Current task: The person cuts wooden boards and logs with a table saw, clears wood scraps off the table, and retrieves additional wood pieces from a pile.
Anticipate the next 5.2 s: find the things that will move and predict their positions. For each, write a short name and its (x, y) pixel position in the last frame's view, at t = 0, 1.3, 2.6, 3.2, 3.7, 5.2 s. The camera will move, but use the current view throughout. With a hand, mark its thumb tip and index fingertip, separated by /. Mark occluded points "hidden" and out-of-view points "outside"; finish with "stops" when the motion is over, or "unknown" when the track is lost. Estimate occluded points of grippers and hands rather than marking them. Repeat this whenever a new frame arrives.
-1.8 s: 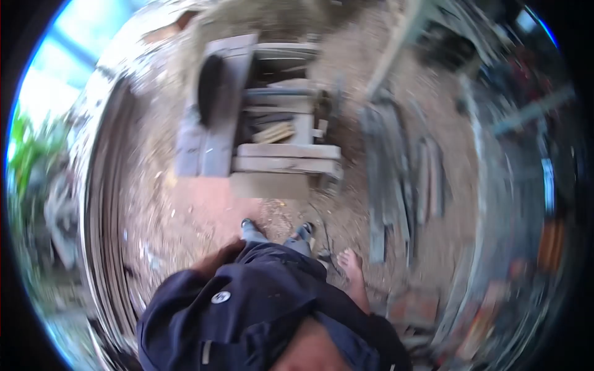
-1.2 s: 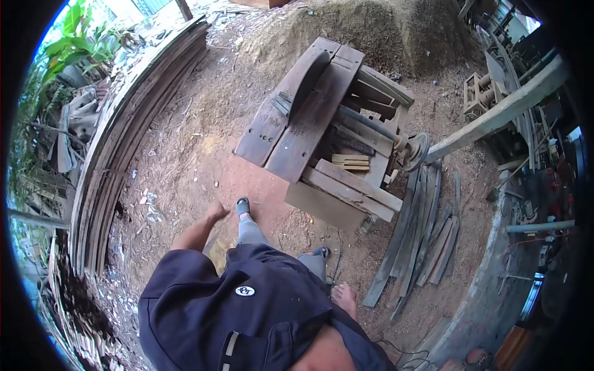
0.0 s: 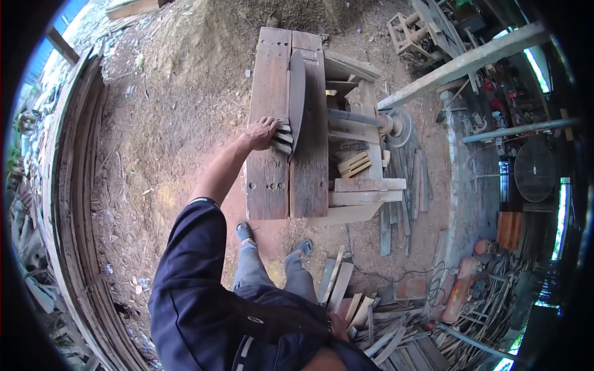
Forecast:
bunch of small wood scraps: (283, 136) (264, 173) hidden hidden hidden hidden
left hand: (268, 141)/(277, 123) (253, 182)/(255, 166) (149, 259)/(145, 254) (263, 340)/(257, 333) (294, 330)/(289, 324) (285, 329)/(279, 328)
right hand: (331, 313)/(327, 315) (326, 306)/(321, 308) (322, 278)/(321, 276) (328, 364)/(327, 357) (334, 365)/(336, 362) outside/(261, 367)

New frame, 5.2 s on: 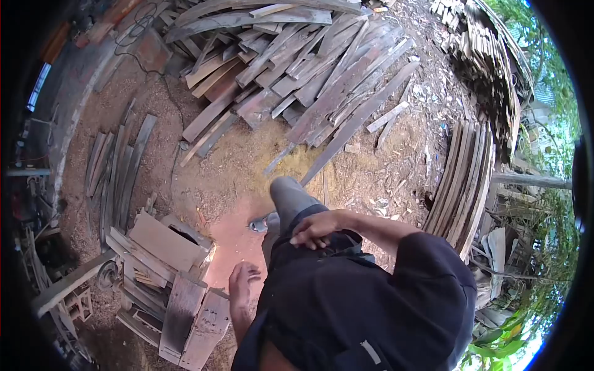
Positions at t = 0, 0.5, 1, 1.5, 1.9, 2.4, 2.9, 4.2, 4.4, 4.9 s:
long thin tapered gray plank: (360, 117) (360, 117) (352, 122) (365, 112) (373, 97) (377, 98) (377, 98) (377, 98) (377, 98) hidden
weathered log slab with knothole: (334, 98) (334, 98) (334, 98) (334, 98) (334, 98) (338, 91) (361, 100) (400, 140) (387, 139) (315, 159)
left hand: (245, 265)/(251, 265) (295, 219)/(287, 216) (309, 186)/(301, 180) (319, 175)/(312, 173) (355, 126)/(347, 117) (314, 132)/(304, 117) (343, 132)/(346, 138) (382, 131)/(376, 140) (378, 138)/(376, 141) (314, 166)/(309, 159)
right hand: (293, 244)/(301, 250) (331, 184)/(332, 186) (361, 167)/(362, 169) (365, 164)/(366, 166) (362, 163)/(364, 166) (363, 163)/(364, 166) (362, 167)/(359, 174) (435, 220)/(437, 222) (441, 217)/(443, 214) (414, 130)/(413, 122)

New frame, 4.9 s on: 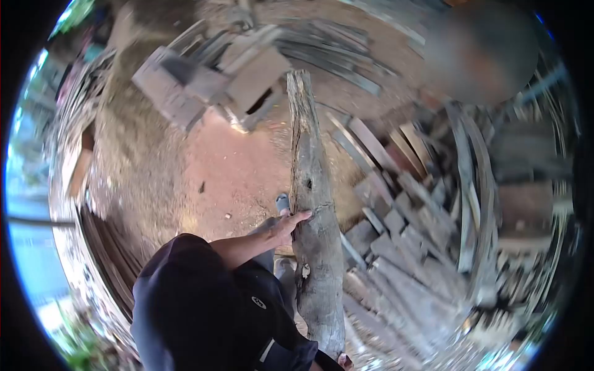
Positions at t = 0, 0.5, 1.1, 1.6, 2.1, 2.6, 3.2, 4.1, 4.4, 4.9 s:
weathered log slab with knothole: (316, 221) (275, 144) (282, 135) (296, 147) (288, 141) (284, 137) (280, 135) (274, 131) (276, 135) (269, 126)
left hand: (309, 212)/(317, 213) (254, 126)/(265, 131) (273, 141)/(277, 143) (305, 169)/(308, 172) (298, 162)/(302, 165) (292, 157)/(296, 159) (288, 154)/(291, 155) (282, 151)/(286, 153) (285, 156)/(290, 157) (273, 146)/(278, 147)
right hand: (335, 349)/(344, 350) (385, 242)/(392, 249) (377, 204)/(383, 211) (401, 219)/(408, 218) (398, 212)/(408, 212) (392, 205)/(401, 205) (388, 202)/(397, 202) (381, 197)/(390, 198) (385, 202)/(394, 202) (370, 187)/(379, 189)

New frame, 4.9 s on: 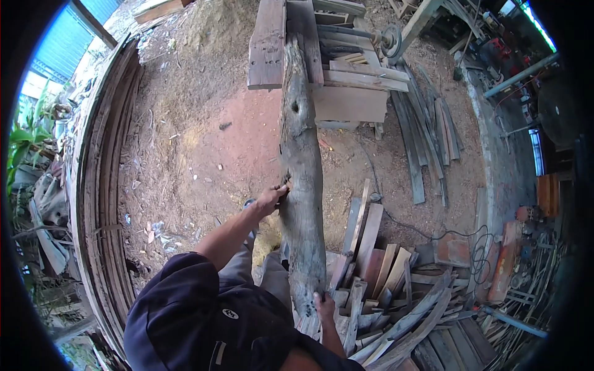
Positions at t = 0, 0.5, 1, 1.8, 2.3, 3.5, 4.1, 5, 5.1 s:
weathered log slab with knothole: (302, 167) (297, 151) (297, 133) (296, 120) (295, 113) (296, 135) (295, 101) (296, 82) (296, 81)
left hand: (287, 187)/(290, 190) (283, 165)/(287, 169) (281, 141)/(284, 146) (290, 214)/(291, 226) (285, 202)/(290, 213) (291, 193)/(285, 196) (284, 138)/(281, 144) (291, 175)/(277, 163) (289, 172)/(276, 162)
right hand: (314, 293)/(321, 296) (311, 276)/(316, 279) (309, 254)/(313, 259) (308, 228)/(314, 236) (307, 230)/(313, 235) (306, 273)/(314, 273) (302, 218)/(310, 225) (302, 195)/(308, 205) (302, 192)/(308, 202)

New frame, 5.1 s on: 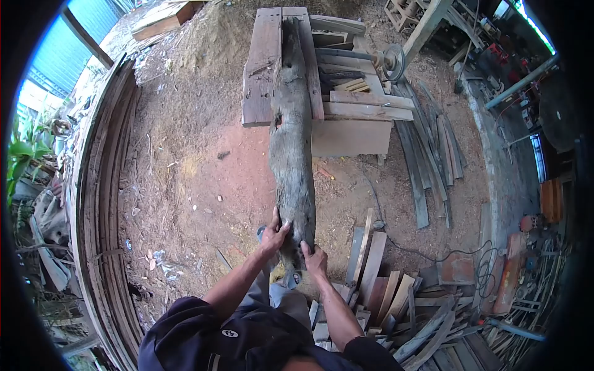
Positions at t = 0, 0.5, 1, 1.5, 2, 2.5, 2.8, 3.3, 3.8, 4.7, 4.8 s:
weathered log slab with knothole: (293, 122) (291, 113) (293, 106) (294, 99) (294, 92) (294, 84) (291, 79) (292, 74) (294, 69) (296, 59) (296, 58)
left hand: (289, 224)/(275, 210) (289, 211)/(275, 198) (289, 199)/(275, 187) (289, 189)/(276, 179) (288, 175)/(276, 166) (288, 167)/(273, 156) (293, 191)/(279, 166) (288, 191)/(281, 157) (287, 180)/(280, 149) (285, 159)/(279, 129) unknown
right hand: (303, 243)/(309, 250) (301, 230)/(308, 238) (303, 220)/(308, 228) (302, 209)/(309, 220) (300, 196)/(308, 207) (299, 177)/(306, 191) (298, 162)/(307, 177) (299, 153)/(307, 168) (299, 145)/(306, 161) (297, 132)/(313, 132) (297, 149)/(312, 133)

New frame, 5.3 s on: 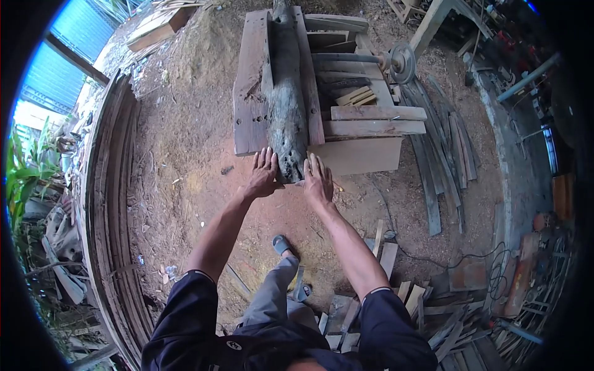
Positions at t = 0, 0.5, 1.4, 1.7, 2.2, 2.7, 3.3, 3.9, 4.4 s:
weathered log slab with knothole: (286, 74) (286, 66) (284, 59) (283, 53) (281, 45) (282, 45) (282, 40) (284, 38) (281, 33)
left hand: (283, 187)/(274, 153) (282, 171)/(273, 138) (247, 155)/(237, 135) (244, 155)/(237, 136) (239, 155)/(237, 138) (236, 113)/(235, 103) (260, 87)/(266, 75) (262, 86)/(270, 72) (269, 79)/(269, 67)
right hand: (298, 182)/(307, 159) (296, 165)/(306, 143) (294, 142)/(303, 124) (295, 137)/(303, 118) (293, 129)/(302, 109) (292, 120)/(301, 101) (290, 109)/(294, 88) (291, 99)/(294, 79) (289, 91)/(293, 73)

